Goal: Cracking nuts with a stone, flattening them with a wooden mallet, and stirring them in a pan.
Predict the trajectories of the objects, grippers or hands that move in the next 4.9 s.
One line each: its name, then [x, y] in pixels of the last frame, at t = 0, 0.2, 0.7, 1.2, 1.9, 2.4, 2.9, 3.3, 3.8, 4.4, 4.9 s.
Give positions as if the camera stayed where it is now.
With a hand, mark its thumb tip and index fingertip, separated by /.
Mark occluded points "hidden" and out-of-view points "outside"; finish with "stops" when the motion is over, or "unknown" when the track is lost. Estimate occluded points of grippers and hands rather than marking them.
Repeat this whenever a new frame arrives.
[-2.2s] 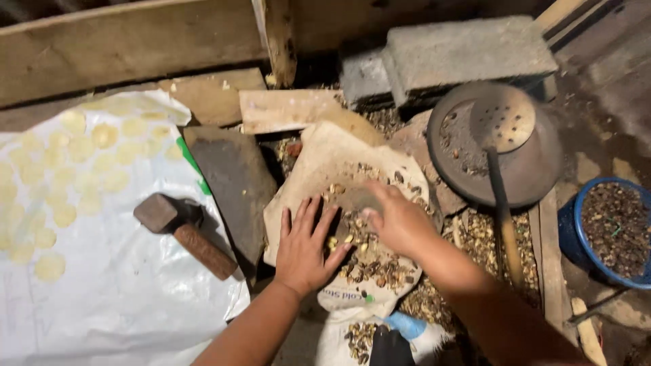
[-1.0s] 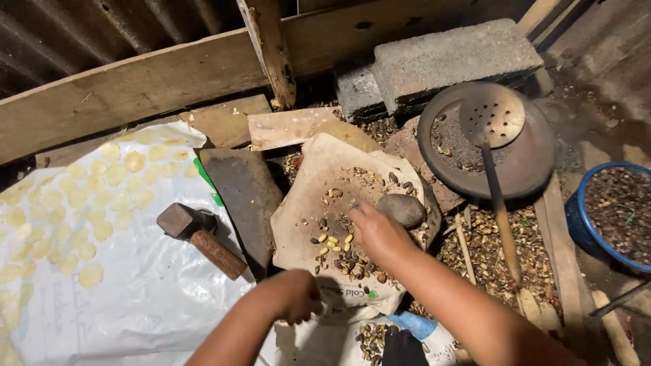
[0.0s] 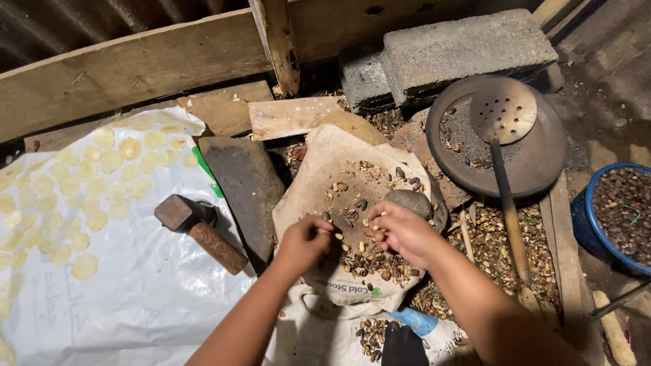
wooden-handled mallet: [198, 230] [198, 230] [198, 230] [198, 230] [198, 230] [207, 208] [218, 198] [169, 169] [161, 175] [149, 179] [125, 163]
handful of pale shelled kernels: [348, 242] [351, 244] [326, 244] [295, 246] [47, 182] hidden hidden hidden hidden hidden hidden
white plastic sheet with flattened chips: [117, 244] [117, 244] [117, 244] [117, 244] [117, 244] [117, 244] [117, 244] [117, 244] [117, 244] [75, 268] [40, 272]
left hand: [324, 239]/[327, 231] [326, 250]/[326, 245] [312, 234]/[330, 231] [288, 217]/[303, 217] [85, 152]/[114, 157] [139, 225]/[138, 217] [157, 192]/[155, 190] [150, 202]/[145, 198] [140, 204]/[135, 205] [125, 226]/[115, 214] [109, 228]/[108, 222]
right hand: [376, 224]/[369, 221] [365, 237]/[359, 239] [347, 235]/[340, 231] [347, 243]/[345, 249] [238, 231]/[235, 221] [213, 238]/[229, 228] [224, 219]/[237, 210] [173, 191]/[191, 178] [163, 189]/[192, 178] [154, 194]/[183, 179] [133, 182]/[163, 168]

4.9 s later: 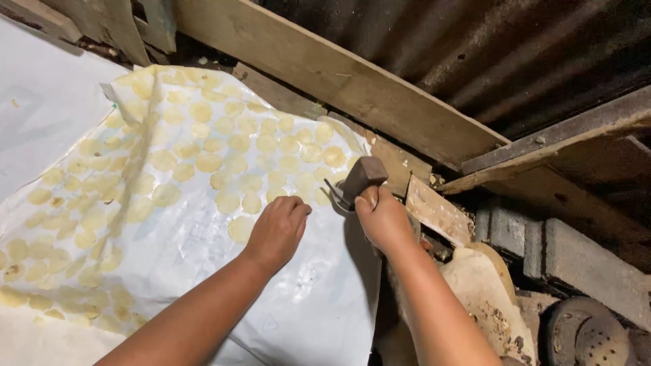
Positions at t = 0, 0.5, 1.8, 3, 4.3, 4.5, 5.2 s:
wooden-handled mallet: [363, 183] [421, 193] [325, 216] [300, 209] [312, 248] [313, 232] [296, 245]
white plastic sheet with flattened chips: [222, 208] [222, 208] [207, 208] [194, 218] [201, 216] stops
left hand: [307, 219]/[309, 214] [333, 221]/[328, 213] [278, 242]/[278, 226] [245, 251]/[243, 237] [236, 269]/[235, 258] [256, 259]/[250, 255] [227, 250]/[226, 232]
right hand: [362, 205]/[378, 204] [389, 208]/[406, 222] [319, 245]/[338, 244] [298, 234]/[316, 235] [310, 278]/[328, 255] [312, 264]/[326, 262] [289, 273]/[312, 257]

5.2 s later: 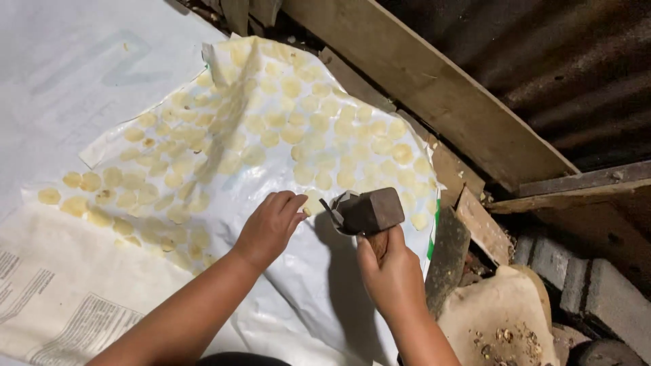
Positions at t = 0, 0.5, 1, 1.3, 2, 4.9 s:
wooden-handled mallet: [370, 216] [429, 189] [350, 214] [409, 272] [425, 216] [444, 221]
white plastic sheet with flattened chips: [275, 180] [275, 180] [275, 180] [275, 180] [289, 168] [543, 266]
left hand: [304, 208]/[307, 192] [326, 203]/[337, 180] [295, 234]/[299, 220] [327, 229]/[337, 215] [356, 181]/[351, 154] unknown
right hand: [361, 239]/[381, 230] [404, 223]/[404, 219] [351, 241]/[367, 237] [402, 291]/[414, 284] [418, 240]/[429, 246] outside

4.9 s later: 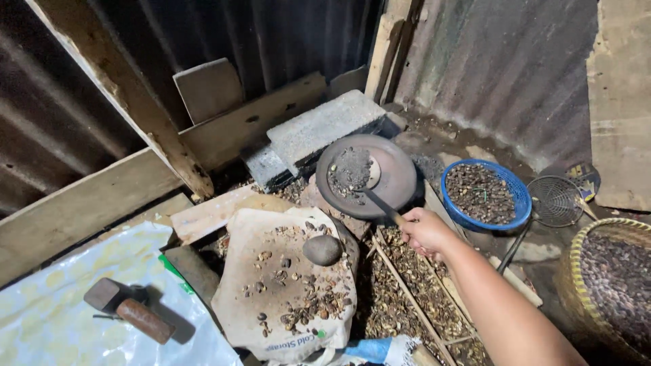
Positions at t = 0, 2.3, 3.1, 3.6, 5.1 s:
perforated ladle with wooden handle: [368, 193] [392, 194] [392, 194] [392, 194] [423, 177]
wire spider strainer: [544, 208] [463, 176] [187, 126] [245, 130] [355, 184]
batch of roasted brown nuts: [349, 175] [364, 176] [364, 176] [364, 176] [351, 180]
right hand: [404, 224]/[401, 224] [475, 232]/[470, 232] [503, 228]/[495, 231] [464, 221]/[446, 242] [455, 221]/[454, 219]

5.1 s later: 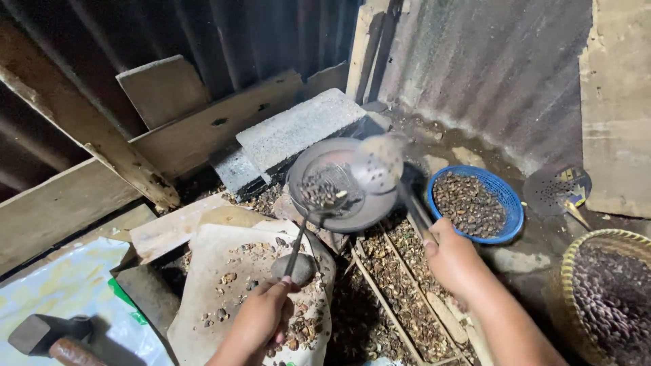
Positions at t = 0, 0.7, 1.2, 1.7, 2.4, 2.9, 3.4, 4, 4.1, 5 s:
perforated ladle with wooden handle: [399, 189] [352, 212] [351, 205] [373, 200] [399, 182] [502, 225] [494, 229] [500, 236] [494, 237] [489, 235]
wire spider strainer: [317, 201] [313, 161] [314, 159] [301, 169] [329, 205] [325, 201] [325, 203] [327, 204] stops
batch of roasted brown nuts: [321, 191] [317, 156] [317, 152] [302, 165] [333, 195] [329, 190] [328, 191] [329, 192] stops
left hand: [284, 277]/[299, 294] [275, 246]/[290, 261] [280, 241]/[296, 257] [274, 251]/[287, 264] [291, 267]/[310, 278] [265, 292]/[285, 307] [268, 289]/[287, 297] [279, 289]/[291, 299] [277, 289]/[291, 297] [279, 286]/[299, 292]
right hand: [429, 242]/[429, 240] [401, 238]/[396, 243] [391, 236]/[388, 239] [410, 241]/[406, 242] [426, 267]/[428, 248] [498, 293]/[505, 284] [508, 274]/[502, 276] [545, 281]/[534, 278] [541, 282]/[528, 278] [538, 285]/[526, 278]

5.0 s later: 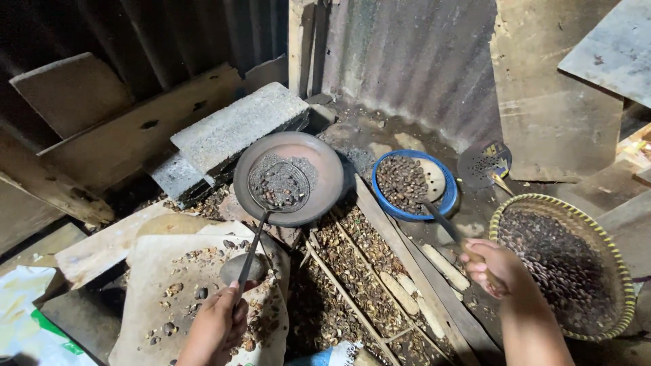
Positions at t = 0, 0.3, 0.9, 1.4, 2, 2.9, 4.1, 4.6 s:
perforated ladle with wooden handle: [430, 207] [435, 202] [331, 170] [315, 185] [318, 184] [409, 190] stops
wire spider strainer: [278, 198] [274, 194] [252, 163] [246, 163] [251, 161] [282, 189] [285, 157] [289, 189]
batch of roasted brown nuts: [282, 187] [279, 183] [259, 158] [253, 156] [258, 154] [278, 178] [271, 152] [277, 191]
left hand: [232, 285]/[255, 288] [231, 281]/[249, 291] [204, 269]/[234, 268] [197, 269]/[230, 270] [189, 270]/[227, 273] [294, 313]/[309, 325] unknown
right hand: [473, 246]/[464, 241] [479, 248]/[468, 244] [359, 224]/[357, 211] [350, 232]/[346, 223] [346, 242]/[344, 225] [301, 262]/[297, 262] [350, 237]/[345, 214] [377, 238]/[366, 224]

